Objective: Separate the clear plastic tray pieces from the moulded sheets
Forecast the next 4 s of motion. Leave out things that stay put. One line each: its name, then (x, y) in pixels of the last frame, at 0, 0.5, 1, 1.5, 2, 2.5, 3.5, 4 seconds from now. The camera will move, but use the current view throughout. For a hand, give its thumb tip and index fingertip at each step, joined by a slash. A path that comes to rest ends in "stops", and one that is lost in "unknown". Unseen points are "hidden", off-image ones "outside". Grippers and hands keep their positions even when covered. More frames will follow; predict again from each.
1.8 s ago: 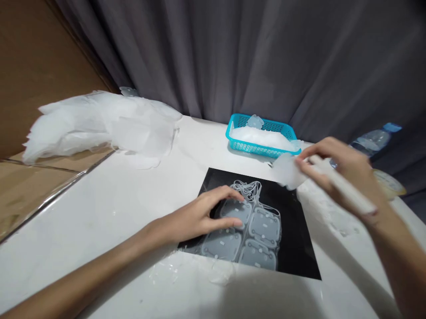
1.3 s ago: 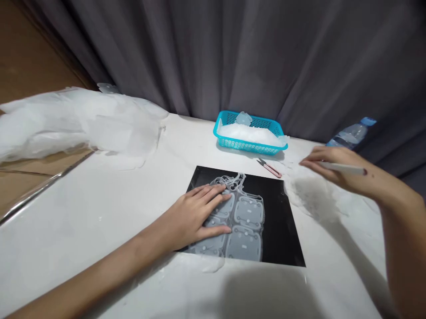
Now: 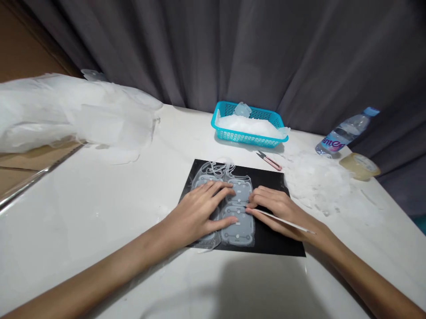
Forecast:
white craft knife: (280, 220) (282, 234) (302, 162) (276, 186) (262, 192) (261, 201) (270, 196) (289, 144)
moulded clear plastic sheet: (222, 206) (222, 206) (220, 206) (219, 210) (219, 211) (218, 213) (234, 203) (241, 193)
clear plastic tray piece: (239, 192) (235, 192) (246, 165) (214, 174) (212, 182) (211, 194) (214, 200) (252, 136)
clear plastic tray piece: (206, 185) (206, 185) (206, 185) hidden hidden hidden (225, 172) (230, 176)
clear plastic tray piece: (238, 228) (238, 228) (238, 228) (238, 228) (238, 228) (238, 228) (251, 215) (254, 209)
left hand: (237, 220)/(234, 195) (237, 218)/(230, 178) (236, 209)/(224, 162) (231, 182)/(226, 185) (221, 174)/(221, 177) (228, 189)/(221, 194) (220, 187)/(224, 194) (222, 209)/(230, 183)
right hand: (247, 210)/(250, 216) (240, 209)/(237, 204) (252, 160)/(252, 167) (241, 174)/(235, 177) (231, 181)/(229, 185) (223, 189)/(230, 197) (226, 187)/(230, 198) (260, 125)/(262, 133)

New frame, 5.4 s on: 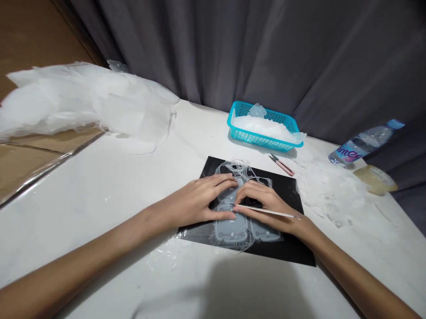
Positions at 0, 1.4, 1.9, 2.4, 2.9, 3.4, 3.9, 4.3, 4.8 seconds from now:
white craft knife: (268, 211) (267, 215) (303, 158) (277, 184) (263, 194) (259, 198) (260, 189) (271, 206) (274, 203)
moulded clear plastic sheet: (248, 211) (244, 206) (238, 202) (237, 206) (234, 208) (236, 210) (235, 206) (236, 210) (236, 211)
clear plastic tray piece: (231, 191) (230, 182) (249, 160) (218, 169) (216, 171) (216, 180) (214, 173) (218, 186) (219, 186)
left hand: (235, 218)/(240, 187) (239, 203)/(220, 217) (227, 202)/(207, 196) (235, 172)/(232, 173) (233, 170)/(225, 174) (234, 179)/(221, 186) (224, 163)/(222, 167) (233, 176)/(231, 181) (232, 173)/(233, 183)
right hand: (238, 209)/(238, 208) (242, 194)/(235, 192) (259, 156)/(257, 162) (242, 164)/(237, 171) (231, 179)/(231, 185) (227, 183)/(233, 191) (242, 171)/(241, 171) (245, 177)/(237, 180) (244, 177)/(237, 186)

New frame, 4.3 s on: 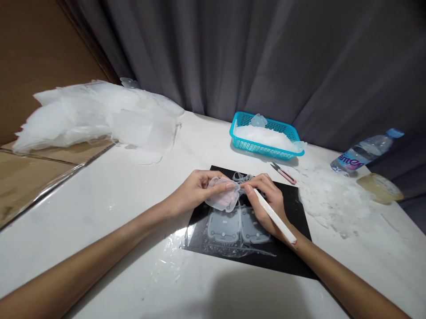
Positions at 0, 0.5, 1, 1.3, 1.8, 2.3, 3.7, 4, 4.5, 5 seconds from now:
white craft knife: (274, 216) (278, 213) (282, 211) (276, 210) (283, 213) (280, 215) (278, 229) (279, 231) (279, 231) (280, 235)
moulded clear plastic sheet: (240, 220) (240, 221) (241, 223) (242, 224) (242, 223) (243, 225) (242, 230) stops
clear plastic tray piece: (222, 195) (223, 196) (225, 197) (225, 197) (224, 198) (227, 199) (227, 210) (229, 213) (237, 222) (241, 221)
left hand: (237, 186)/(235, 191) (236, 183)/(236, 192) (235, 182)/(235, 188) (236, 183)/(235, 189) (235, 181)/(235, 190) (240, 188)/(233, 192) (242, 195)/(233, 204) (242, 198)/(231, 208) (243, 197)/(233, 210) (245, 197)/(254, 201)
right hand: (249, 187)/(241, 189) (247, 187)/(241, 195) (247, 185)/(242, 196) (242, 191)/(241, 197) (248, 185)/(240, 195) (245, 193)/(243, 199) (245, 203)/(242, 205) (247, 204)/(244, 205) (247, 202)/(244, 201) (252, 200)/(245, 198)

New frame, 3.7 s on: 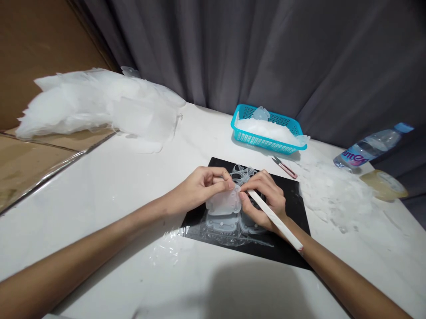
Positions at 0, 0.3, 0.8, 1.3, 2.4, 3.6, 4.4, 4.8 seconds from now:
white craft knife: (275, 219) (276, 221) (275, 220) (277, 224) (279, 218) (272, 206) (277, 204) (276, 201)
clear plastic tray piece: (224, 199) (225, 202) (233, 211) (237, 210) (237, 195) (241, 192) (237, 192) (236, 181)
left hand: (239, 185)/(230, 194) (239, 187)/(229, 197) (240, 186)/(230, 198) (242, 185)/(252, 191) (240, 177)/(237, 188) (246, 185)/(241, 191) (242, 189)/(229, 181) (235, 177)/(225, 170)
right hand: (242, 193)/(239, 195) (244, 195)/(241, 195) (245, 192)/(241, 190) (250, 190)/(243, 187) (255, 180)/(244, 180) (246, 176)/(240, 183) (244, 178)/(237, 183) (248, 174)/(241, 178)

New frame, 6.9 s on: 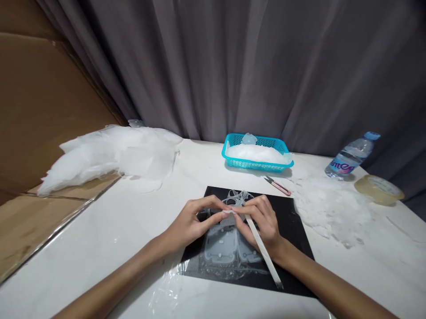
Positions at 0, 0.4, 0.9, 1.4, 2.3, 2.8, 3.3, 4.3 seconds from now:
white craft knife: (263, 250) (280, 190) (284, 192) (292, 249) (289, 257) (298, 262) (296, 278) (296, 277)
moulded clear plastic sheet: (236, 243) (238, 232) (235, 227) (235, 218) (236, 214) stops
clear plastic tray piece: (228, 215) (253, 166) hidden hidden hidden hidden hidden hidden
clear plastic tray piece: (250, 249) (251, 242) (249, 237) (247, 225) stops
left hand: (230, 212)/(231, 214) (237, 264)/(238, 211) (234, 245)/(235, 200) (234, 225)/(237, 216) (245, 252)/(247, 248) (245, 249)/(243, 255) stops
right hand: (238, 212)/(234, 210) (265, 160)/(261, 161) (263, 175)/(256, 173) (259, 245)/(260, 245) (256, 247)/(256, 247) (263, 248)/(262, 250) (260, 247)/(263, 254) (260, 244)/(262, 251)

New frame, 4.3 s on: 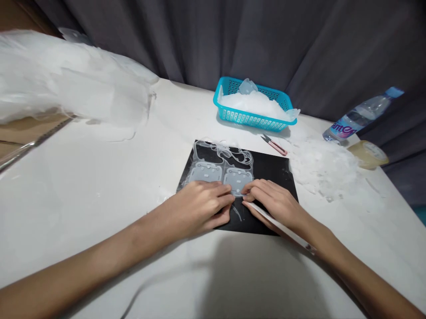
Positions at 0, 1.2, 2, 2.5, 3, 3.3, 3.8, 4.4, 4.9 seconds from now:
white craft knife: (280, 226) (270, 228) (306, 177) (304, 212) (277, 219) (266, 224) (272, 219) (281, 218) (302, 196)
moulded clear plastic sheet: (223, 169) (224, 167) (231, 172) (230, 169) (231, 168) (231, 167) (232, 170) (231, 168) (229, 176)
clear plastic tray piece: (238, 181) (237, 178) (262, 166) (245, 187) (234, 189) (236, 184) (231, 186) (234, 183) (211, 163)
left hand: (230, 206)/(228, 210) (244, 189)/(240, 198) (224, 216)/(213, 219) (239, 190)/(242, 188) (241, 187)/(240, 179) (234, 190)/(236, 180) (235, 187)/(230, 188) (233, 183)/(235, 188) (207, 151)/(206, 160)
right hand: (247, 200)/(247, 205) (241, 195)/(238, 192) (272, 156)/(269, 161) (255, 194)/(246, 180) (240, 202)/(245, 185) (245, 193)/(242, 184) (249, 188)/(243, 188) (253, 194)/(240, 188) (270, 171)/(274, 185)

